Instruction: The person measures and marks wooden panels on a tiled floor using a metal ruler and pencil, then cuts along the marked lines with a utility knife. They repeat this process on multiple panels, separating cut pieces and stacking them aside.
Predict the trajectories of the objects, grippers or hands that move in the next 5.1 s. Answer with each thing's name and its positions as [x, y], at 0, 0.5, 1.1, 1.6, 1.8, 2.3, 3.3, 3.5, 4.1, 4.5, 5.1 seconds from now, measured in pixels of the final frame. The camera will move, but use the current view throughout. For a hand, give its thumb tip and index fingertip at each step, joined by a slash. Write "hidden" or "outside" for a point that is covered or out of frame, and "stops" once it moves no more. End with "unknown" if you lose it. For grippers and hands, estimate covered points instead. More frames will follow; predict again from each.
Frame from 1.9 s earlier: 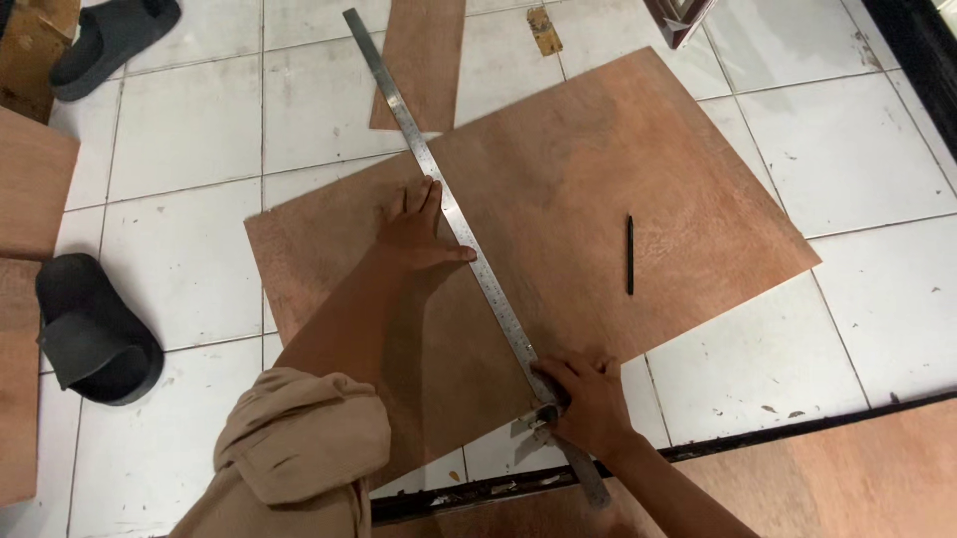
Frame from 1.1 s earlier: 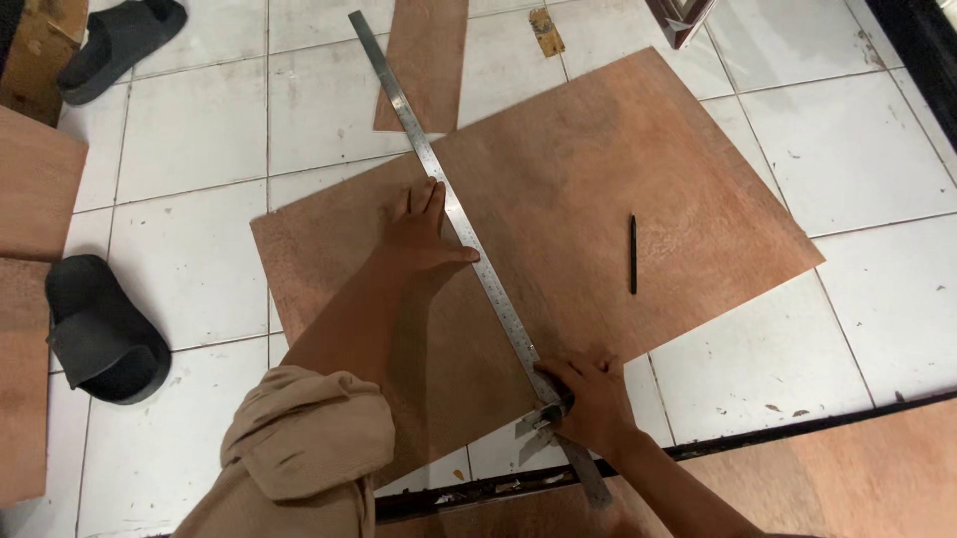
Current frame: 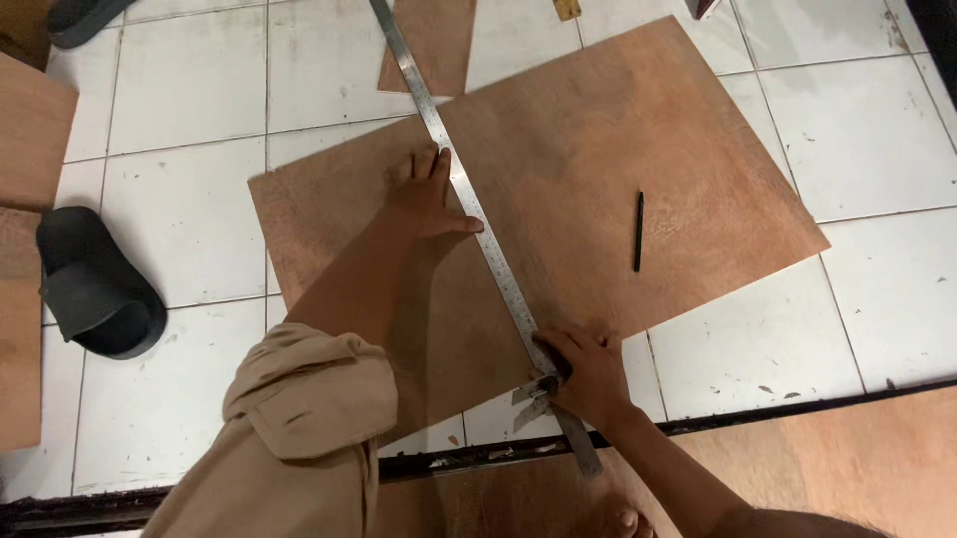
long metal ruler: [481, 227] [482, 230] [486, 236] [488, 239] [488, 236] [482, 227] [474, 209] [474, 207] [479, 211] [478, 210] [477, 219]
utility knife: [540, 386] [539, 386] [542, 387] [540, 386] [541, 386] [554, 260] [443, 112] [445, 115] [456, 144] [468, 166] [481, 201]
left hand: [485, 227]/[447, 151] [479, 234]/[444, 151] [483, 231]/[446, 150] [480, 233]/[445, 150] [483, 232]/[445, 150] [483, 227]/[445, 155] [485, 226]/[445, 150] [483, 222]/[445, 151] [482, 224]/[445, 150] [485, 226]/[446, 152] [480, 233]/[446, 179]
right hand: [553, 373]/[536, 326] [534, 377]/[534, 337] [539, 376]/[537, 337] [540, 377]/[536, 336] [542, 378]/[538, 344] [540, 275]/[550, 251] [435, 117]/[450, 131] [433, 122]/[445, 140] [439, 136]/[459, 160] [450, 161]/[471, 186] [473, 211]/[486, 234]

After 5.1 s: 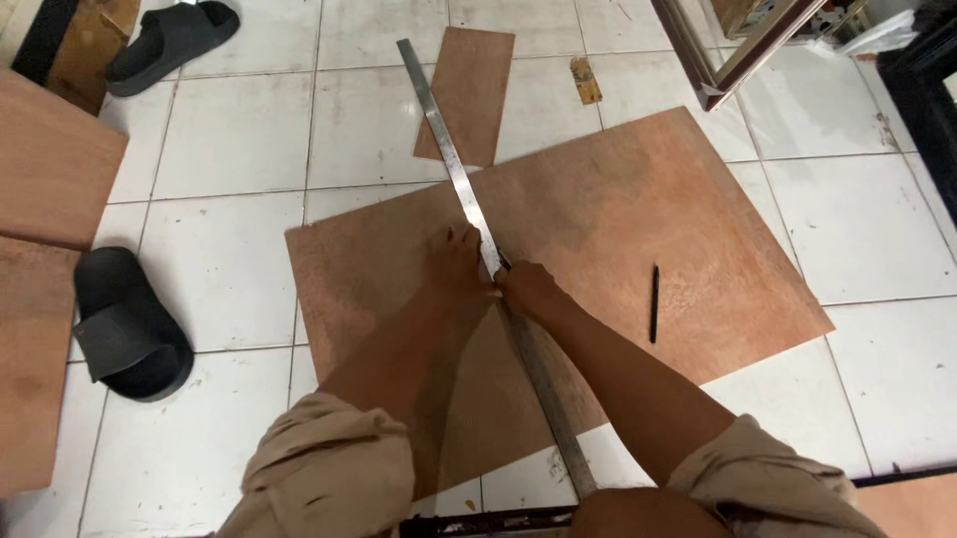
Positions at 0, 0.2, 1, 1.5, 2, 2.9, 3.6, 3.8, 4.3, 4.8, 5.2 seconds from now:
long metal ruler: [496, 276] [496, 271] [500, 279] [502, 280] [501, 281] [516, 291] [479, 274] stops
utility knife: [504, 263] [505, 263] [530, 323] [550, 368] [557, 389] [626, 507] [557, 297] [506, 224] [478, 184] stops
left hand: [503, 295]/[473, 242] [514, 311]/[481, 241] [515, 326]/[497, 279] [531, 347]/[498, 276] [542, 382]/[515, 313] [547, 395]/[515, 314] [491, 371]/[474, 314] [494, 362]/[469, 304] stops
right hand: [497, 273]/[507, 295] [496, 262]/[507, 285] [521, 330]/[537, 350] [540, 375]/[557, 402] [544, 403]/[564, 422] [604, 521]/outside [543, 303]/[549, 323] [503, 238]/[508, 254] [469, 193]/[485, 202] [472, 201]/[478, 210] [470, 203]/[477, 214]

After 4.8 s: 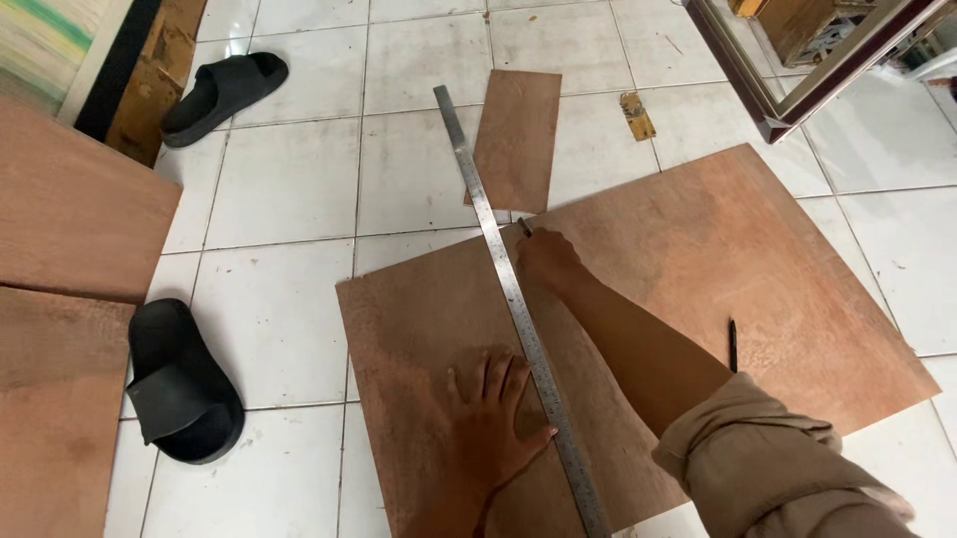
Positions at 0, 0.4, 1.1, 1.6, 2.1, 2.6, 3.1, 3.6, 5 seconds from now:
long metal ruler: [516, 308] [516, 308] [516, 308] [516, 308] [516, 308] [516, 308] [528, 325] [576, 280] [707, 188]
utility knife: [526, 230] [525, 232] [549, 288] [558, 302] [631, 450] outside [556, 452] [623, 347] [768, 225]
large plywood panel: [625, 344] [625, 344] [625, 344] [625, 344] [625, 344] [625, 344] [624, 350] [622, 343] [716, 341]
left hand: [554, 428]/[526, 363] [554, 426]/[528, 364] [561, 505]/[544, 436] outside/[558, 474] outside/[562, 475] outside/[569, 483] [516, 500]/[506, 436] [378, 375]/[355, 385] [427, 438]/[434, 424]
right hand: [522, 250]/[527, 258] [520, 251]/[526, 262] [538, 300]/[551, 318] [545, 330]/[552, 322] [611, 453]/[634, 487] outside [540, 479]/[562, 433] [578, 375]/[638, 340] [750, 242]/[778, 250]

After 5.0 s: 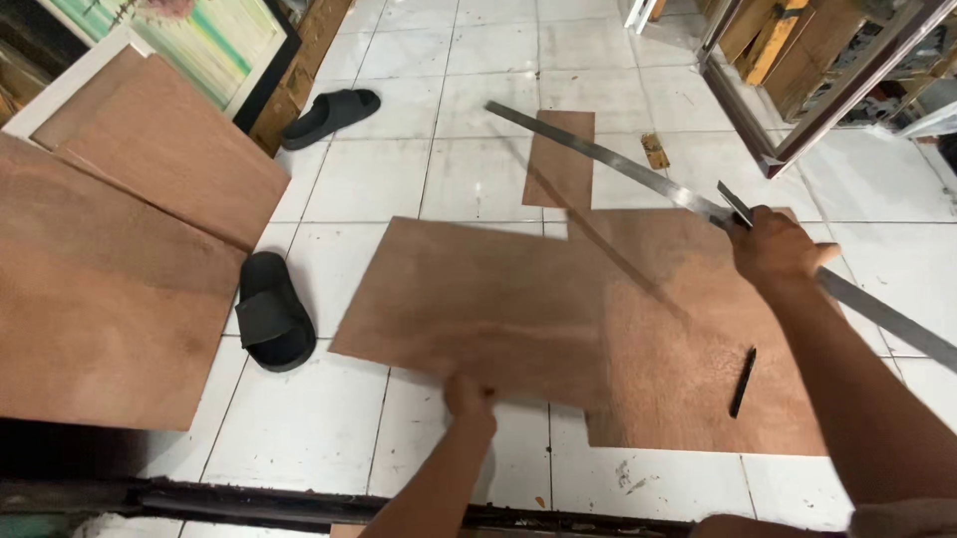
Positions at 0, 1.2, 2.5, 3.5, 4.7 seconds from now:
long metal ruler: [718, 217] [625, 374] [631, 381] stops
utility knife: [737, 206] [725, 381] [637, 442] stops
black pencil: [743, 381] [743, 381] [736, 363] [659, 352] [640, 336]
left hand: [461, 367]/[467, 360] [385, 337]/[348, 345] [388, 332]/[356, 342] stops
right hand: [728, 224]/[753, 236] [716, 370]/[744, 382] [727, 342]/[736, 336] [619, 320]/[620, 322] [608, 332]/[605, 342]

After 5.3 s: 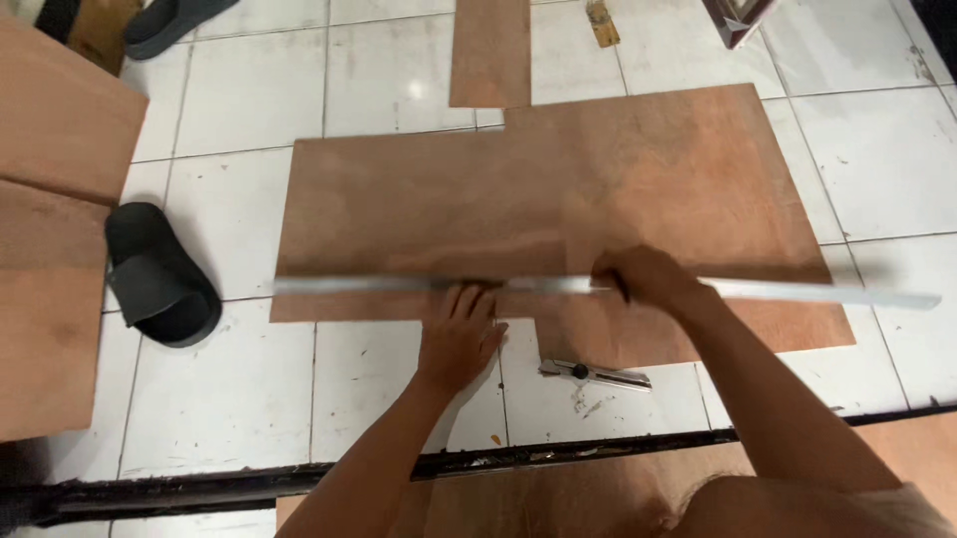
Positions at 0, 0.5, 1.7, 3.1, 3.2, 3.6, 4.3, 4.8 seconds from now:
long metal ruler: [606, 285] [599, 223] [587, 227] [586, 233] [584, 234] [493, 208] [455, 271] [455, 265]
utility knife: [594, 375] [594, 375] [594, 375] [594, 375] [594, 375] [594, 375] [594, 375] [595, 436]
black pencil: [621, 285] [639, 225] [596, 196] [642, 229] [632, 226] [553, 207] [534, 273] [534, 273]
smaller rectangular plywood panel: [426, 224] [419, 329] [434, 319] [424, 324] [408, 315] [366, 309] stops
left hand: [505, 333]/[492, 302] [456, 373]/[439, 361] [312, 250]/[271, 264] [462, 349]/[434, 283] [439, 337]/[410, 273] [400, 315]/[359, 264] [412, 309]/[376, 270] [456, 289]/[437, 259]
right hand: [608, 281]/[590, 278] [604, 240]/[611, 219] [549, 181]/[548, 188] [630, 240]/[623, 216] [613, 242]/[615, 221] [508, 211]/[515, 213] [548, 272]/[545, 263] [611, 448]/[592, 425]

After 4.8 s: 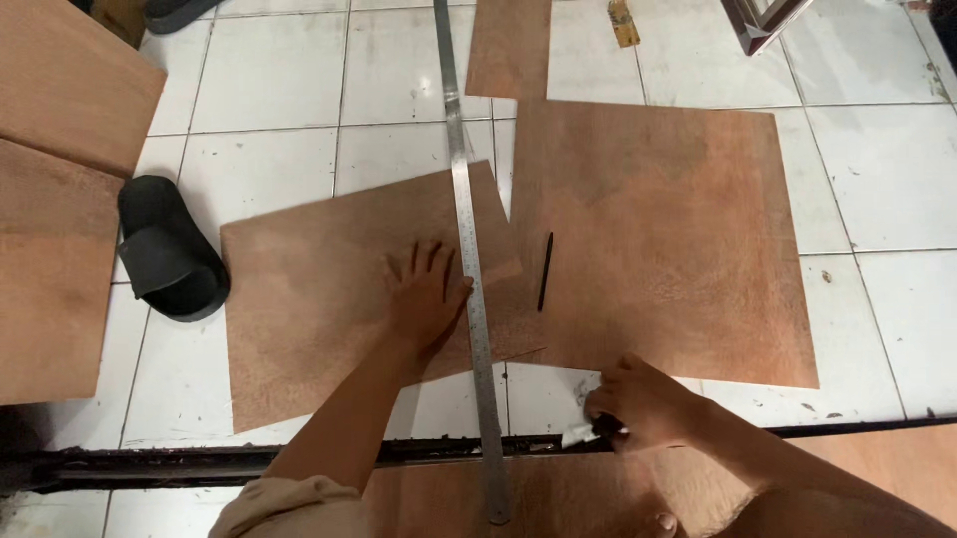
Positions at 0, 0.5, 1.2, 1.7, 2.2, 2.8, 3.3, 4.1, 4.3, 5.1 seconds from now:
long metal ruler: [468, 254] [470, 254] [484, 230] [485, 222] [483, 217] [485, 219] [486, 226] [482, 226] [482, 226] [484, 218]
utility knife: [598, 429] [546, 292] [528, 405] [524, 402] [522, 397] [523, 396] [521, 395] [519, 393] [519, 394] [506, 168]
left hand: [468, 278]/[450, 248] [473, 272]/[460, 236] [479, 236]/[465, 214] [483, 225]/[471, 190] [483, 218]/[471, 180] [484, 219]/[472, 181] [484, 219]/[471, 181] [492, 257]/[469, 177] [490, 264]/[469, 177] [492, 242]/[466, 192]
right hand: [614, 442]/[596, 418] [546, 321]/[541, 308] [519, 423]/[534, 388] [523, 413]/[530, 383] [526, 408]/[529, 376] [527, 412]/[528, 382] [526, 408]/[529, 379] [521, 408]/[526, 380] [522, 408]/[525, 382] [496, 172]/[501, 195]

